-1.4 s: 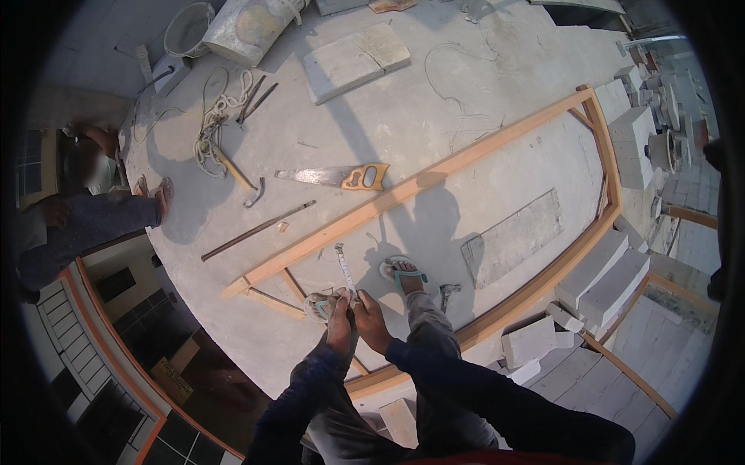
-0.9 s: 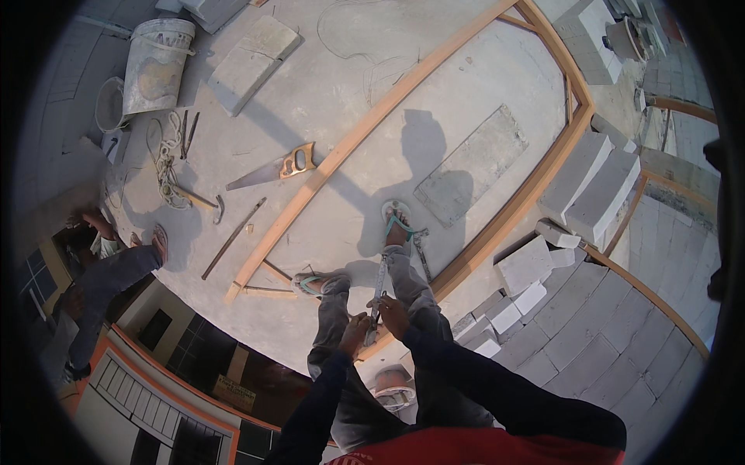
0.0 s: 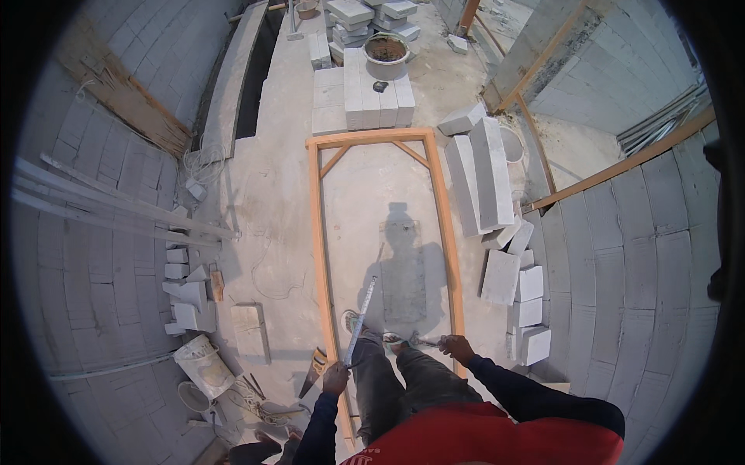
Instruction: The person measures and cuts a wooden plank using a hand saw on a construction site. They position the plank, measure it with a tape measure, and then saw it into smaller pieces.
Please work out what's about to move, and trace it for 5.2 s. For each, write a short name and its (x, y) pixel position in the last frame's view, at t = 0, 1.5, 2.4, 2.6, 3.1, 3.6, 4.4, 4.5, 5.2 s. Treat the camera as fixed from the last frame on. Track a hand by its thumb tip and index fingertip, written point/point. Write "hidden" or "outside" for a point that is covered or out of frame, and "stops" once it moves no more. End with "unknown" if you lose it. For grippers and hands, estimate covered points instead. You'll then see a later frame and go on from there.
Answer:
tape measure with extended blade: (347, 360) (305, 196) (292, 171) (292, 170) (296, 168) (311, 174) (334, 184) (342, 192) (375, 200)
left hand: (347, 369)/(347, 368) (308, 201)/(306, 211) (306, 185)/(297, 192) (307, 184)/(296, 191) (312, 181)/(298, 188) (343, 178)/(327, 183) (364, 180)/(348, 196) (359, 189)/(346, 209) (386, 197)/(387, 204)
right hand: (444, 340)/(439, 347) (495, 189)/(492, 192) (490, 176)/(486, 181) (495, 171)/(490, 174) (503, 176)/(504, 176) (503, 171)/(502, 171) (503, 209)/(503, 210) (494, 220)/(492, 221) (432, 165)/(430, 174)

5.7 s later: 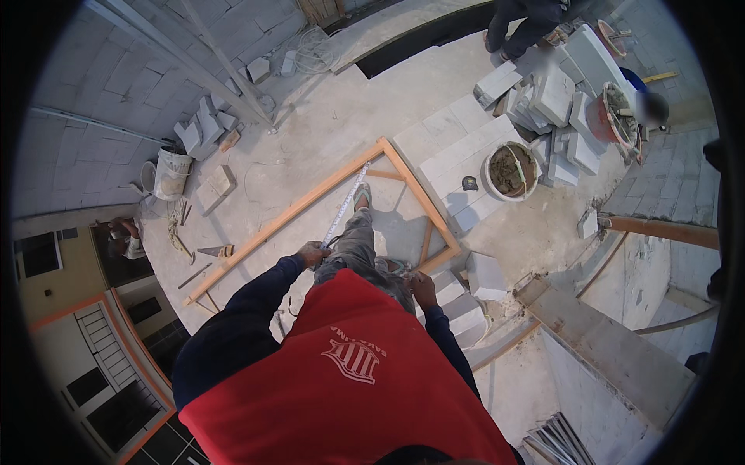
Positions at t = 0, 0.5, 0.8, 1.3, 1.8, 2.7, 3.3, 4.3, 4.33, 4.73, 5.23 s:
tape measure with extended blade: (324, 244) (305, 194) (288, 184) (316, 159) (396, 76) (554, 32) (603, 59) stops
clear plastic bottle with blue cap: hidden hidden hidden hidden hidden hidden (620, 48) (620, 48) (620, 48) (636, 44) (639, 71)
left hand: (332, 251)/(329, 255) (309, 193)/(312, 202) (291, 182)/(296, 188) (320, 155)/(323, 163) (398, 78)/(397, 83) (559, 37)/(553, 35) (604, 61)/(604, 56) (604, 64)/(605, 62) stops
right hand: (412, 279)/(407, 278) (446, 293)/(443, 293) (424, 261)/(423, 262) (436, 216)/(437, 219) (496, 185)/(490, 183) (544, 120)/(539, 119) (612, 83)/(618, 88) (627, 53)/(635, 63) (626, 49)/(634, 59) (637, 44)/(647, 53) (641, 76)/(650, 88)

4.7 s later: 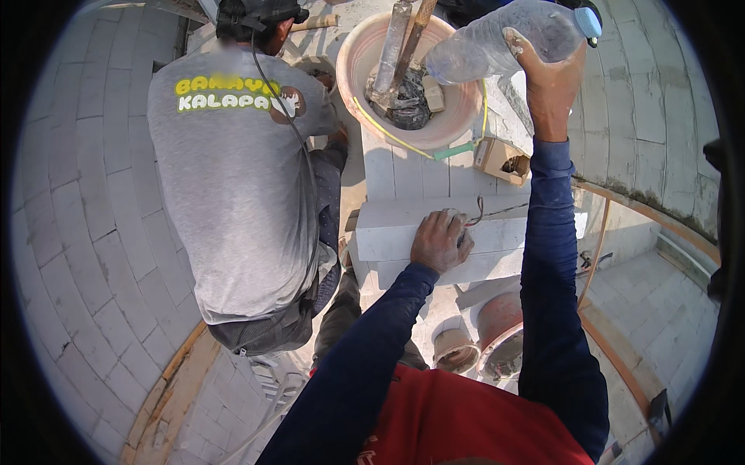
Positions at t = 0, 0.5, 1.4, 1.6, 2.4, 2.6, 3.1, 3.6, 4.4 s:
tape measure with extended blade: (459, 229) (458, 232) (461, 228) (463, 227) (471, 221) (471, 219) (474, 223) stops
clear plastic bottle with blue cap: (510, 41) (549, 110) (521, 129) stops
hammer and machete bunch: (400, 49) (400, 49) (400, 49) (404, 35) (521, 96) (539, 137) (522, 186) (497, 187) (478, 185)
right hand: (514, 42)/(556, 28) (557, 105)/(589, 104) (459, 81)/(464, 58) (400, 61)/(388, 51) (514, 98)/(511, 80) (552, 151)/(549, 124) (525, 199)/(521, 179) (518, 199)/(518, 193) (433, 105)/(426, 102)

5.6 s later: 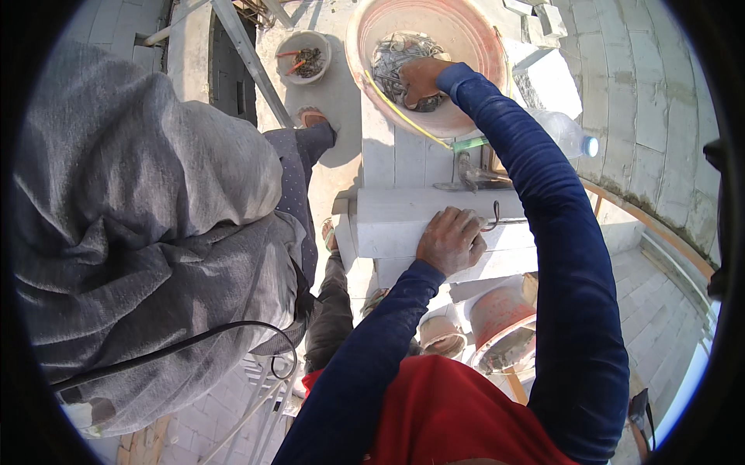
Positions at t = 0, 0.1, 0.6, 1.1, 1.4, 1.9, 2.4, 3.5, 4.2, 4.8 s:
tape measure with extended blade: (477, 227) (478, 226) (477, 227) (478, 228) (479, 227) (485, 228) (485, 225) (480, 248) stops
small red and black reel: hidden hidden (416, 52) (416, 34) (422, 36) stops
left hand: (476, 235)/(480, 224) (476, 234)/(480, 224) (475, 235)/(479, 223) (476, 234)/(479, 223) (477, 235)/(480, 224) (481, 236)/(484, 226) (481, 236)/(480, 224) (479, 260)/(483, 243) (476, 269)/(484, 250) (475, 266)/(481, 252)
right hand: (409, 104)/(411, 88) (407, 99)/(414, 86) (417, 62)/(423, 53) (424, 41)/(420, 34) (428, 78)/(425, 77) (427, 74)/(427, 72) (426, 76)/(430, 73) (406, 92)/(415, 88) (400, 93)/(410, 93) (433, 82)/(438, 84)

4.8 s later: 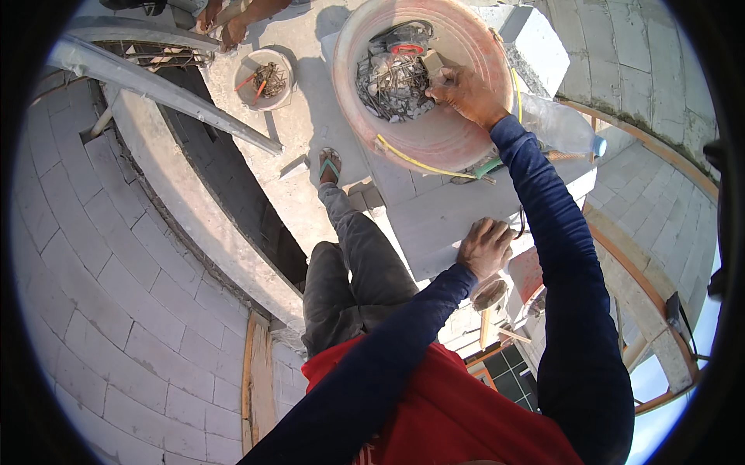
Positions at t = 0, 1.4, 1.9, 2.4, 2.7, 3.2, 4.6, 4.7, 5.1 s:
small wooden block: (434, 67) hidden (393, 80) stops
right hand: (428, 90)/(431, 87) (423, 75)/(422, 73) (457, 76)/(445, 84) (431, 80)/(430, 81) (403, 91)/(406, 87) (409, 82)/(409, 77) (423, 75)/(421, 85) (411, 80)/(413, 81) (399, 93)/(404, 91)

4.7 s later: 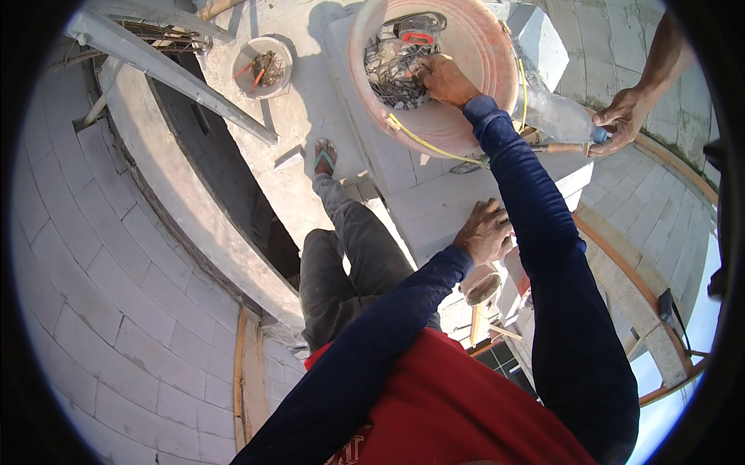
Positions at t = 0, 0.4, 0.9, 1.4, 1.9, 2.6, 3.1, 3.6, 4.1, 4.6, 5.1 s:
tape measure with extended blade: hidden hidden hidden hidden hidden hidden hidden hidden (479, 211) (475, 180) (465, 185)
left hand: (504, 247)/(509, 223) (509, 243)/(513, 221) (507, 238)/(510, 217) (509, 239)/(517, 219) (500, 241)/(504, 222) (502, 244)/(511, 216) (510, 241)/(506, 232) (501, 239)/(499, 227) (483, 218)/(487, 205) (475, 189)/(481, 177) (473, 195)/(465, 172)
right hand: (415, 69)/(417, 70) (403, 81)/(407, 80) (388, 48)/(390, 51) (440, 51)/(430, 56) (421, 95)/(421, 101) (437, 72)/(436, 69) (430, 82)/(428, 82) (471, 84)/(466, 99) (471, 317)/(461, 322) (377, 340)/(372, 342) (339, 360)/(334, 359)

